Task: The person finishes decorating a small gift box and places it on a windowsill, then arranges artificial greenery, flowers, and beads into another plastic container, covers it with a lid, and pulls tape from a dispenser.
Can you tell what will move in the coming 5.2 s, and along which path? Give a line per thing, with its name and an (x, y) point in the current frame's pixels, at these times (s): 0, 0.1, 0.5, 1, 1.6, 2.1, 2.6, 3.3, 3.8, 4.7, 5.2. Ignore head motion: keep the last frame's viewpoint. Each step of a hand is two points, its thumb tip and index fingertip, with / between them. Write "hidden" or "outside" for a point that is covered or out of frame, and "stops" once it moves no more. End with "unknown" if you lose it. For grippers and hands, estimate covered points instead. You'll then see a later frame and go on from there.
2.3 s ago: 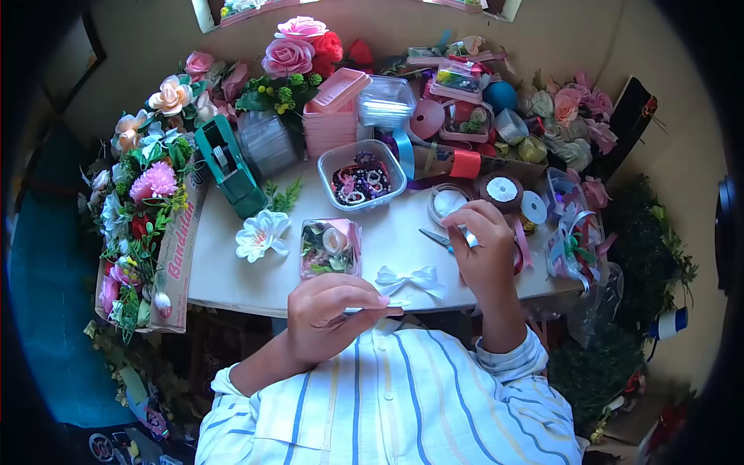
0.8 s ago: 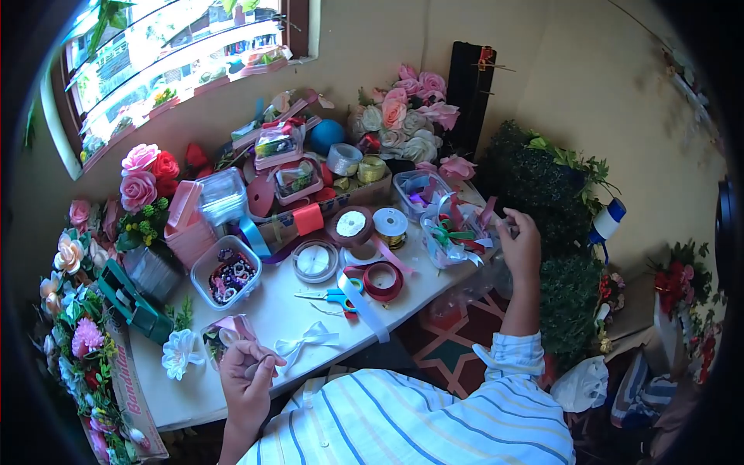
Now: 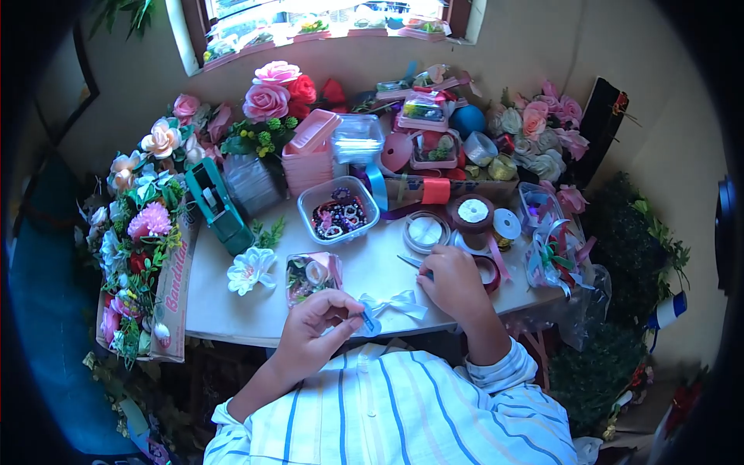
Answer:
small round printed tag: (369, 322) (367, 315) (363, 312) (362, 303) (365, 307) hidden hidden hidden (394, 321) (404, 325) (401, 331)
thin gold twist tie: hidden hidden hidden (371, 301) (371, 303) (372, 304) (373, 305) (373, 299) (416, 310) (420, 302) (417, 316)
left hand: (359, 329)/(356, 311) (360, 319)/(357, 294) (359, 316)/(361, 299) (358, 313)/(362, 294) (362, 316)/(368, 296) (361, 320)/(368, 302) (360, 319)/(369, 304) (372, 322)/(378, 304) (385, 324)/(395, 303) (398, 318)/(403, 309) (402, 324)/(402, 312)
right hand: (420, 280)/(425, 278) (420, 283)/(424, 282) (415, 278)/(419, 272) (373, 311)/(382, 300) (375, 309)/(388, 305) (375, 313)/(385, 313) (377, 312)/(380, 311) (387, 310)/(383, 295) (404, 321)/(410, 305) (412, 312)/(411, 300) (411, 309)/(411, 303)

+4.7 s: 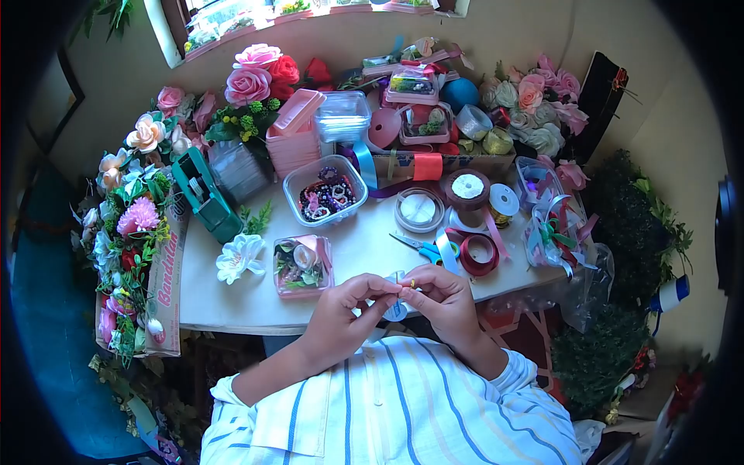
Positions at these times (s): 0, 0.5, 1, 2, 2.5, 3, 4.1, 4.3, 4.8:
white satin ribbon bow: (396, 278) (396, 278) (396, 278) (400, 285) (388, 292) (401, 301) (404, 316) (404, 316) (404, 310)
small round printed tag: (395, 309) (393, 317) (387, 316) (440, 313) (422, 327) (416, 327) hidden hidden hidden
thin gold twist tie: (412, 285) (408, 299) (398, 296) (435, 290) (417, 302) (410, 293) (409, 286) (406, 287) (401, 290)
left hand: (389, 303)/(394, 292) (393, 309)/(392, 296) (387, 305)/(387, 296) (395, 284)/(389, 274) (381, 295)/(383, 287) (396, 301)/(395, 298) (401, 301)/(400, 292) (402, 299)/(401, 297) (400, 298)/(395, 291)
right hand: (404, 295)/(402, 283) (402, 293)/(402, 286) (405, 289)/(403, 279) (444, 300)/(439, 290) (422, 314)/(415, 307) (416, 311)/(415, 298) (410, 306)/(417, 294) (410, 302)/(415, 292) (408, 308)/(407, 294)

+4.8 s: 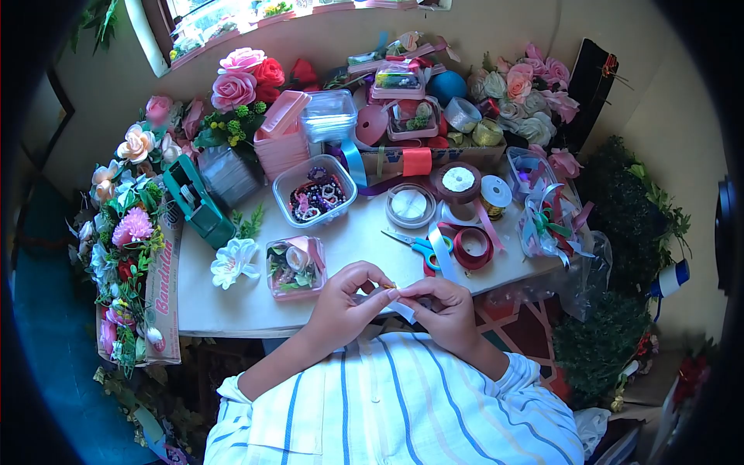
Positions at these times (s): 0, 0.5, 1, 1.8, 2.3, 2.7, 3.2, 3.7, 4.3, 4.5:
white satin ribbon bow: (399, 307) (396, 296) (396, 292) (380, 252) (368, 326) (369, 323) (380, 291) (378, 295) (376, 292) (382, 294)
small round printed tag: hidden hidden hidden (404, 286) (400, 291) (397, 295) (393, 300) (392, 308) stops
left hand: (393, 295)/(389, 289) (387, 298)/(386, 296) (388, 299)/(384, 292) (377, 294)/(377, 285) (380, 302)/(382, 297) (385, 299)/(389, 282) (382, 292)/(379, 273) (385, 296)/(383, 270) stops
right hand: (402, 305)/(400, 290) (404, 308)/(401, 296) (398, 302)/(402, 293) (407, 293)/(394, 263) (400, 306)/(396, 298) (408, 302)/(399, 289) (392, 298)/(385, 274) (391, 295)/(391, 283) (401, 301)/(394, 288) (404, 290)/(399, 275)

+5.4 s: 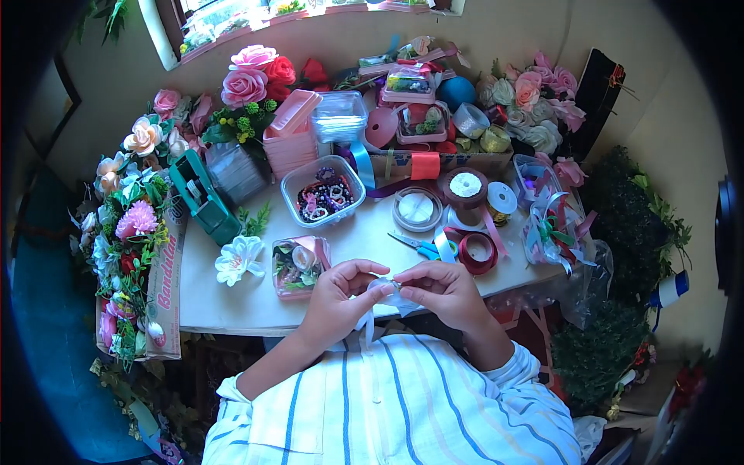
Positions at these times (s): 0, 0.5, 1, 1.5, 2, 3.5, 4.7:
white satin ribbon bow: (386, 292) (388, 289) (398, 299) (398, 303) (285, 328) (222, 313) (315, 253)
small round printed tag: (406, 305) (416, 300) (427, 299) (424, 299) (318, 336) (242, 303) (357, 279)
small pink gift box with clear lid and flowers inside: (301, 266) (301, 266) (301, 266) (301, 266) (301, 266) (295, 269) (318, 287)
thin gold twist tie: (396, 285) (397, 291) (411, 281) hidden hidden hidden (313, 248)
left hand: (388, 291)/(386, 269) (389, 294)/(387, 275) (392, 305)/(392, 295) (393, 307)/(392, 295) (264, 329)/(266, 319) (212, 321)/(209, 317) (304, 255)/(305, 245)
right hand: (404, 292)/(393, 278) (405, 295)/(396, 277) (416, 282)/(413, 275) (414, 286)/(411, 278) (303, 264)/(287, 242) (294, 284)/(252, 211) (324, 252)/(324, 222)

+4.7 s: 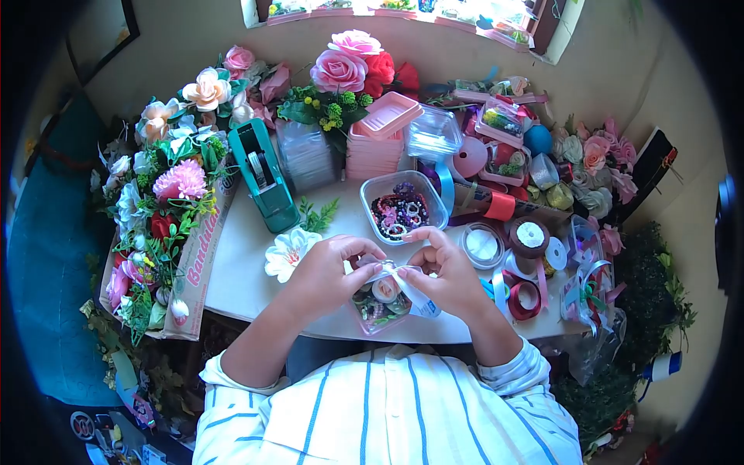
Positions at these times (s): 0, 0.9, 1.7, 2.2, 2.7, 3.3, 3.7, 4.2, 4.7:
small round printed tag: (427, 307) (427, 298) hidden hidden hidden hidden (415, 288) (411, 274) (413, 275)
right hand: (400, 273)/(404, 241) (404, 253)/(410, 235) (387, 267)/(405, 257) (386, 266)/(398, 257) (387, 275)/(395, 267) (396, 279)/(406, 266) (405, 268)/(407, 260) (392, 281)/(393, 267) (389, 280)/(392, 270)

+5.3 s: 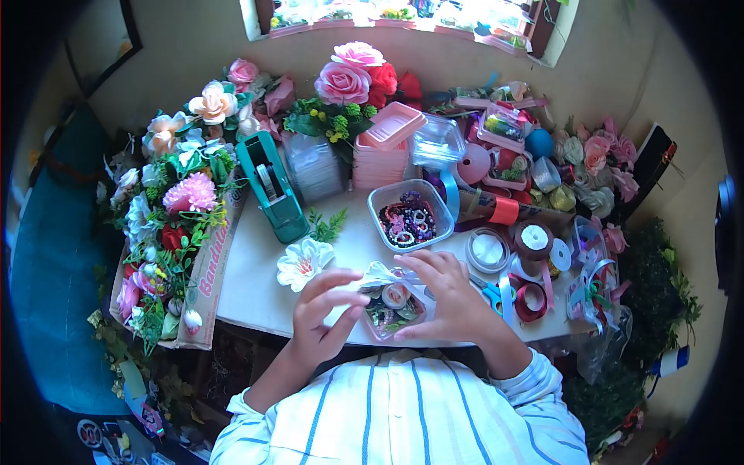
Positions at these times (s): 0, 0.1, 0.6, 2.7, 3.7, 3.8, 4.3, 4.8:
white satin ribbon bow: (386, 276) (389, 275) (445, 257) (519, 88) stops
small pink gift box with clear lid and flowers inside: (392, 308) (391, 307) (438, 296) (514, 104) stops
left hand: (360, 304)/(362, 292) (352, 315)/(353, 306) (361, 342)/(354, 319) unknown
right hand: (399, 335)/(399, 259) (401, 338)/(396, 258) (446, 331)/(459, 242) unknown

